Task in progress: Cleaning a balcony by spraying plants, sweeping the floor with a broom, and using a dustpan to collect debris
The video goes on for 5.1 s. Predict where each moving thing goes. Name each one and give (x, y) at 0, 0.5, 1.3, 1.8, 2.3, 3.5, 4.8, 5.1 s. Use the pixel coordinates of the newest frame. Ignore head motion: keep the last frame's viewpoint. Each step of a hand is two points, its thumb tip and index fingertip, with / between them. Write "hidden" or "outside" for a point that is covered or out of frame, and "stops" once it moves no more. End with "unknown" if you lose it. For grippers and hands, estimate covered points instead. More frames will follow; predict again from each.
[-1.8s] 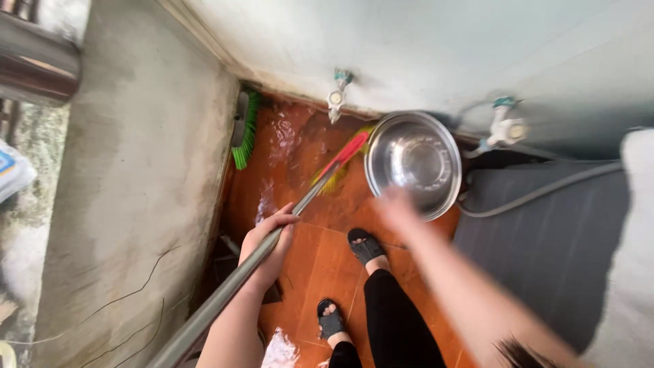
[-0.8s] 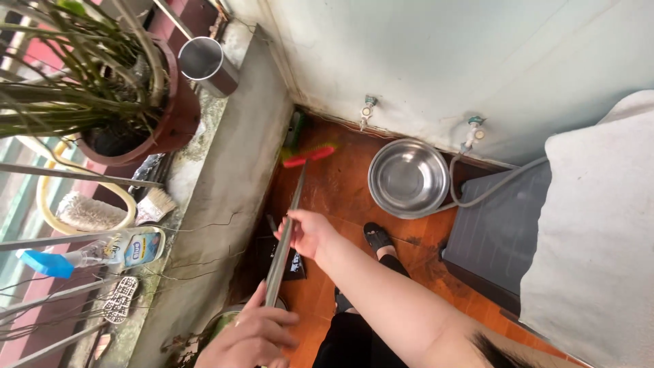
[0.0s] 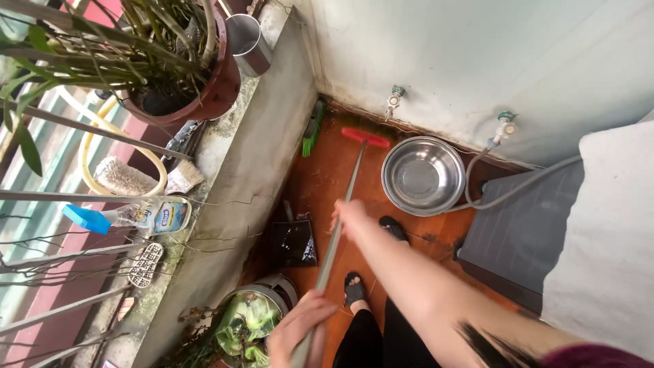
red broom with yellow bristles and metal handle: (345, 202) (297, 227) (330, 219) (310, 248) (331, 294) outside outside outside
green broom head: (314, 127) (314, 127) (347, 124) stops
left hand: (325, 318)/(335, 310) outside/(278, 360) outside (297, 352)/(304, 349) outside outside outside outside
right hand: (337, 205)/(335, 212) (287, 232)/(287, 235) (317, 215)/(318, 218) (298, 262)/(299, 264) (313, 299)/(310, 296) outside outside (403, 357)/(400, 356)

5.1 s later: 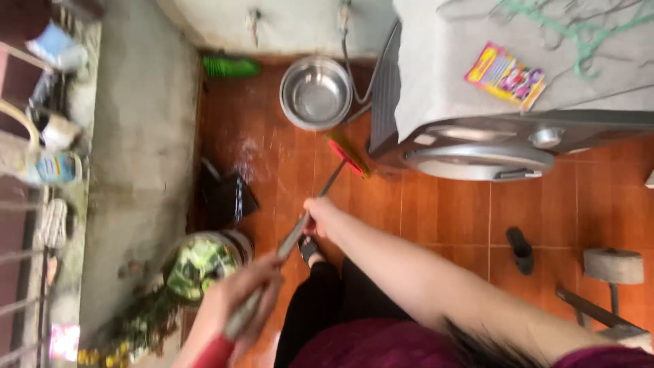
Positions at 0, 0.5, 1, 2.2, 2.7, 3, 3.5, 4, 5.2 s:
red broom with yellow bristles and metal handle: (315, 204) (367, 234) (304, 191) (288, 207) (226, 181) (228, 233) (267, 196) outside (429, 364)
left hand: (283, 289)/(287, 280) (342, 260)/(345, 266) (270, 278)/(274, 269) (248, 302)/(251, 287) (174, 286)/(178, 280) (147, 299)/(160, 291) (311, 315)/(299, 290) outside outside
right hand: (307, 209)/(306, 210) (367, 230)/(367, 226) (298, 196)/(299, 192) (290, 217)/(290, 216) (230, 191)/(232, 193) (239, 244)/(235, 238) (274, 215)/(275, 214) outside (423, 346)/(401, 321)

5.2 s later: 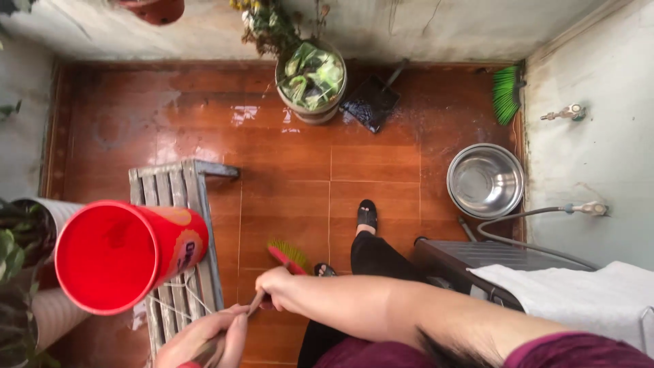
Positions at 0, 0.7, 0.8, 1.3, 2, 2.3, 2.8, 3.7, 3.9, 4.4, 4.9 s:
red broom with yellow bristles and metal handle: (262, 293) (399, 144) (419, 132) (430, 125) (438, 121) (463, 88) (482, 60) (502, 65) (514, 44) (533, 59) (525, 57)
left hand: (240, 319)/(245, 312) (406, 160)/(409, 158) (422, 151)/(425, 151) (431, 148)/(433, 146) (447, 93)/(449, 91) (486, 104)/(476, 108) (481, 67)/(481, 66) (510, 67)/(532, 73) (520, 37)/(551, 53) (562, 24)/(582, 31) (534, 49)/(554, 46)
right hand: (260, 289)/(279, 267) (374, 155)/(377, 154) (396, 146)/(396, 143) (401, 139)/(400, 138) (401, 140)/(404, 138) (420, 120)/(422, 120) (445, 87)/(443, 88) (470, 88)/(468, 90) (475, 75)/(473, 79) (503, 81)/(503, 81) (489, 81)/(489, 84)

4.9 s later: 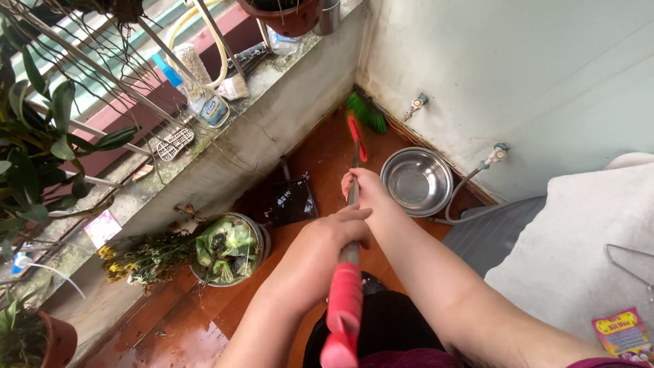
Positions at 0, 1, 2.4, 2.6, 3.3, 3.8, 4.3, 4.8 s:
red broom with yellow bristles and metal handle: (355, 179) (331, 178) (327, 235) (330, 258) (362, 216) (365, 189) (366, 195) (368, 194)
green broom head: (367, 111) (348, 117) stops
left hand: (356, 259)/(365, 251) (331, 255)/(340, 254) (305, 367)/(310, 363) (309, 351)/(311, 356) (382, 298)/(381, 289) (389, 263)/(380, 240) (382, 277)/(385, 257) (398, 279)/(400, 256)
right hand: (349, 171)/(351, 174) (328, 173)/(331, 177) (314, 237)/(317, 241) (319, 264)/(318, 262) (353, 223)/(357, 225) (355, 186)/(359, 190) (358, 198)/(361, 200) (360, 196)/(363, 200)

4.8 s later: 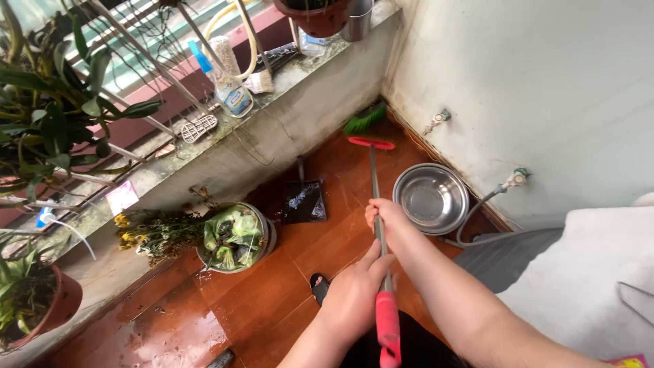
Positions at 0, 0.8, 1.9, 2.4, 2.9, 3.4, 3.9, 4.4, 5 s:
red broom with yellow bristles and metal handle: (376, 196) (373, 185) (343, 261) (366, 203) (362, 173) (367, 247) (341, 261) outside (336, 285)
left hand: (392, 280)/(398, 258) (374, 288)/(376, 268) (369, 365)/(370, 365) (399, 336)/(402, 328) (381, 255)/(380, 244) (405, 357)/(407, 348) outside outside outside
right hand: (370, 200)/(373, 205) (366, 191)/(369, 193) (339, 279)/(341, 281) (364, 222)/(366, 224) (357, 185)/(359, 186) (366, 263)/(367, 266) (334, 284)/(340, 295) outside (331, 308)/(333, 310)

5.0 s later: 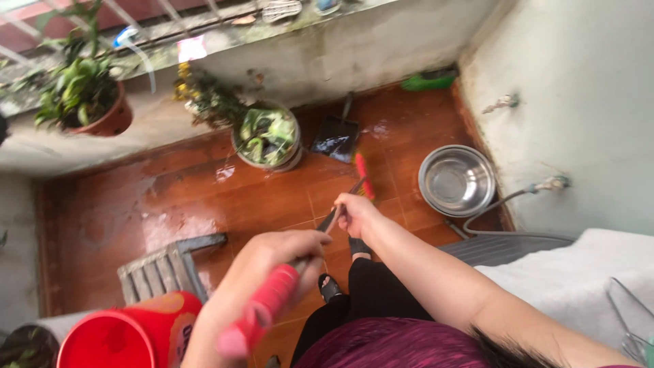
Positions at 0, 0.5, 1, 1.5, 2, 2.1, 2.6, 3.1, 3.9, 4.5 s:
red broom with yellow bristles and metal handle: (339, 208) (376, 176) (413, 145) (466, 118) (506, 51) (508, 31) (479, 39) stops
left hand: (313, 265)/(319, 272) (386, 182)/(395, 181) (412, 113)/(437, 83) (456, 7)/outside (427, 6)/outside (416, 15)/(422, 3) (355, 73)/(358, 66) (294, 148)/(298, 144) (253, 163)/(253, 161) (271, 152)/(273, 152)
right hand: (336, 204)/(337, 205) (383, 161)/(385, 165) (424, 112)/(416, 116) (483, 73)/(478, 72) (529, 2)/(500, 26) outside outside (383, 126)/(383, 130) (293, 137)/(296, 137) (295, 142)/(296, 142)

